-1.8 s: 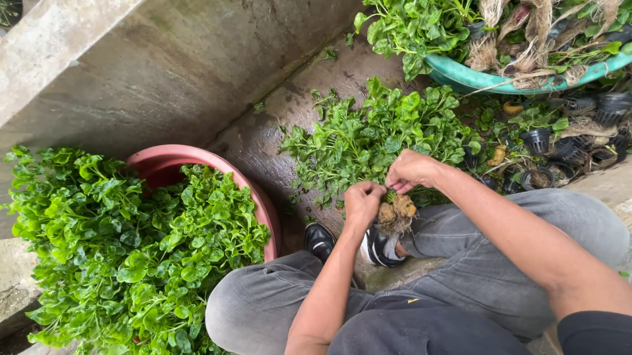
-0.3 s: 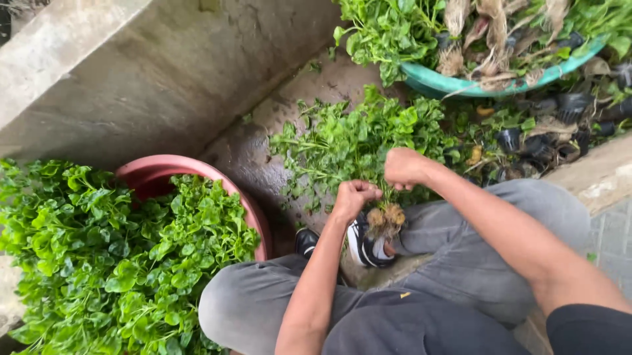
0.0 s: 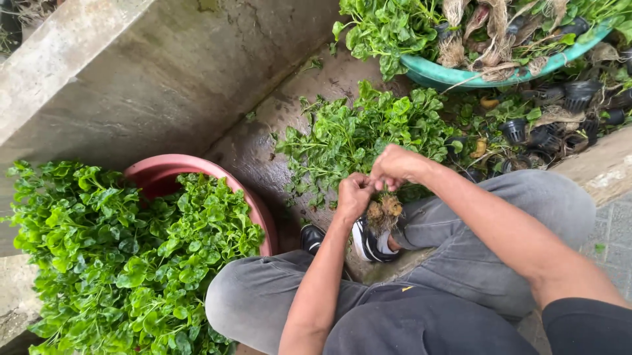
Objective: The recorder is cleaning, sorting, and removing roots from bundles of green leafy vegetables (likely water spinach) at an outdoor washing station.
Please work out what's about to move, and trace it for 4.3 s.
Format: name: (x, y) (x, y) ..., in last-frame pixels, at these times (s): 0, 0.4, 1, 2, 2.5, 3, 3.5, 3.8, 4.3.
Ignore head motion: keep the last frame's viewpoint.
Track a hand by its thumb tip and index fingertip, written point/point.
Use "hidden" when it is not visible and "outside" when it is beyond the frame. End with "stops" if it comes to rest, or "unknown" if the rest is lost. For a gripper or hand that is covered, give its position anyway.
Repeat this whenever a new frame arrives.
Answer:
left hand: (375, 186)/(373, 187) (373, 189)/(373, 190) (373, 193)/(375, 190) (374, 190)/(372, 187) (375, 195)/(374, 190) (378, 194)/(374, 190) (372, 194)/(371, 192) (377, 200)/(375, 197) (371, 200)/(371, 200)
right hand: (376, 175)/(377, 181) (383, 184)/(369, 179) (377, 182)/(371, 178) (401, 176)/(398, 182) (380, 188)/(375, 183) (384, 188)/(380, 185) (380, 193)/(378, 194) (382, 192)/(380, 195) (396, 190)/(399, 191)

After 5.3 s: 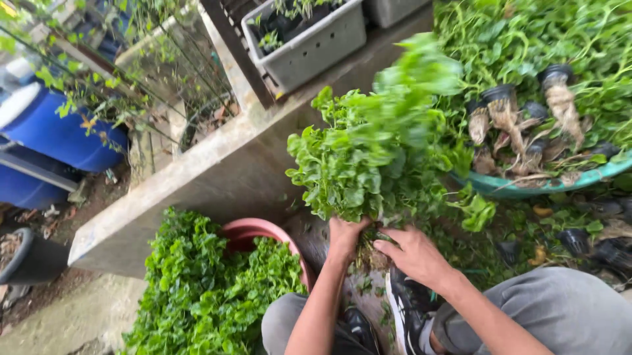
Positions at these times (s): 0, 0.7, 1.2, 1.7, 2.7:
large bundle of leafy greens with roots: (373, 158) (398, 174) (337, 140) (336, 147) (364, 159)
left hand: (371, 220)/(365, 209) (381, 196)/(379, 181) (332, 192)/(329, 179) (343, 211)/(334, 193) (353, 219)/(353, 209)
right hand: (379, 246)/(382, 233) (433, 182)/(410, 172) (413, 197)/(410, 182) (404, 151)/(405, 142) (421, 148)/(417, 138)

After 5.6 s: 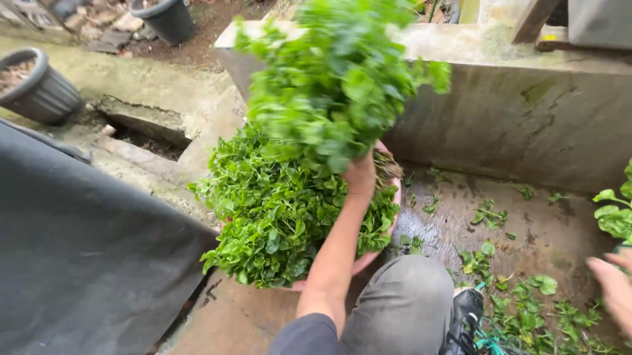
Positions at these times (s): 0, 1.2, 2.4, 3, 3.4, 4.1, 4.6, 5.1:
large bundle of leafy greens with roots: (331, 84) (481, 99) (488, 116) (491, 107) (432, 108) (381, 108) (456, 139) (493, 134)
left hand: (367, 143)/(364, 141) (400, 236)/(416, 196) (359, 235)/(380, 223) (360, 202)/(363, 175) (334, 192)/(336, 166) (330, 192)/(333, 170) (365, 204)/(372, 184) (364, 206)/(373, 186)
right hand: (582, 260)/(581, 254) (479, 163)/(495, 144) (490, 174)/(507, 154) (462, 170)/(479, 151) (374, 172)/(377, 165) (356, 169)/(364, 175) (422, 193)/(422, 200) (414, 187)/(418, 187)

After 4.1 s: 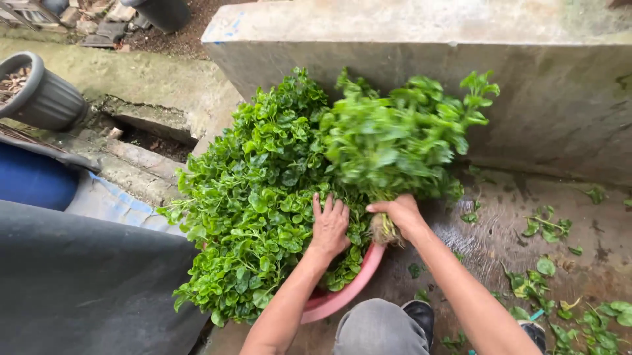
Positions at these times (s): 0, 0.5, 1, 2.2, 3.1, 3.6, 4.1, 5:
large bundle of leafy greens with roots: (395, 146) (501, 190) (555, 181) (475, 175) (521, 178) stops
left hand: (342, 235)/(342, 209) (385, 254)/(390, 229) (383, 261)/(393, 236) (450, 225)/(464, 210) (339, 321)/(353, 347) unknown
right hand: (370, 207)/(380, 212) (454, 237)/(455, 244) (443, 228)/(448, 226) (419, 214)/(427, 200) (493, 290)/(492, 278) outside outside unknown

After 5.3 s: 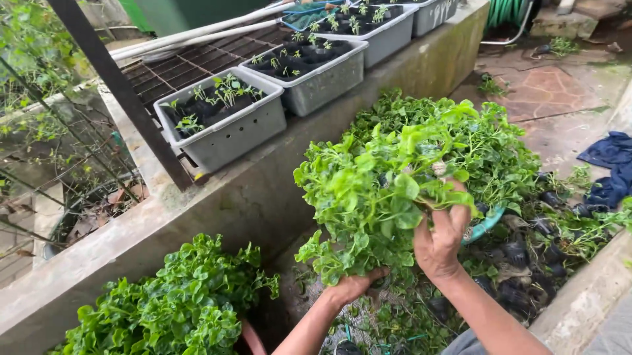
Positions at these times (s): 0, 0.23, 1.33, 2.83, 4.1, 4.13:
leafy green plant with root plug: (370, 202) (375, 203) (304, 227) (306, 216) (307, 203) (310, 199)
small black plastic net pot: (379, 279) (379, 276) (379, 264) hidden hidden hidden
left hand: (386, 273)/(379, 250) (384, 270)/(381, 255) (364, 244)/(370, 246) (343, 237)/(347, 244) (363, 236)/(373, 238) (366, 238)/(373, 241)
right hand: (417, 211)/(419, 192) (418, 215)/(423, 209) (368, 273)/(381, 261) (556, 228)/(546, 228) (366, 253)/(376, 237) (370, 251)/(378, 237)

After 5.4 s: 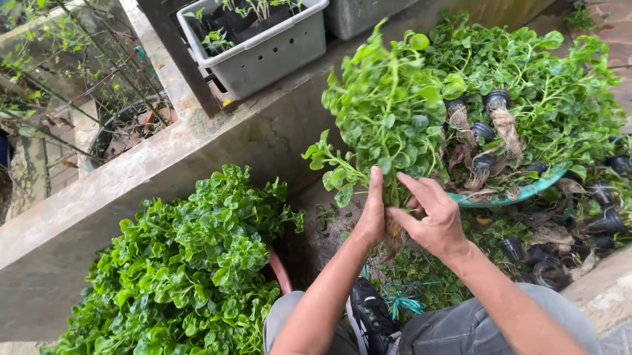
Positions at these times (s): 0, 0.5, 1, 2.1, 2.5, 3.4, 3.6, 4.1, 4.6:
leafy green plant with root plug: (387, 123) (397, 121) (430, 142) (425, 142) (435, 148) (413, 124) (419, 119) (418, 118) (424, 113)
left hand: (370, 170)/(410, 185) (376, 168)/(405, 178) (389, 184)/(387, 181) (412, 206)/(420, 197) (426, 223)/(428, 219) (414, 196)/(425, 191) (418, 195)/(428, 189) (416, 191)/(429, 173) (420, 192)/(432, 177)
right hand: (394, 211)/(400, 182) (394, 222)/(401, 208) (426, 198)/(414, 193) (435, 204)/(432, 203) (440, 168)/(443, 154) (430, 194)/(435, 174) (431, 193)/(429, 181) (444, 204)/(444, 201) (434, 205)/(434, 195)

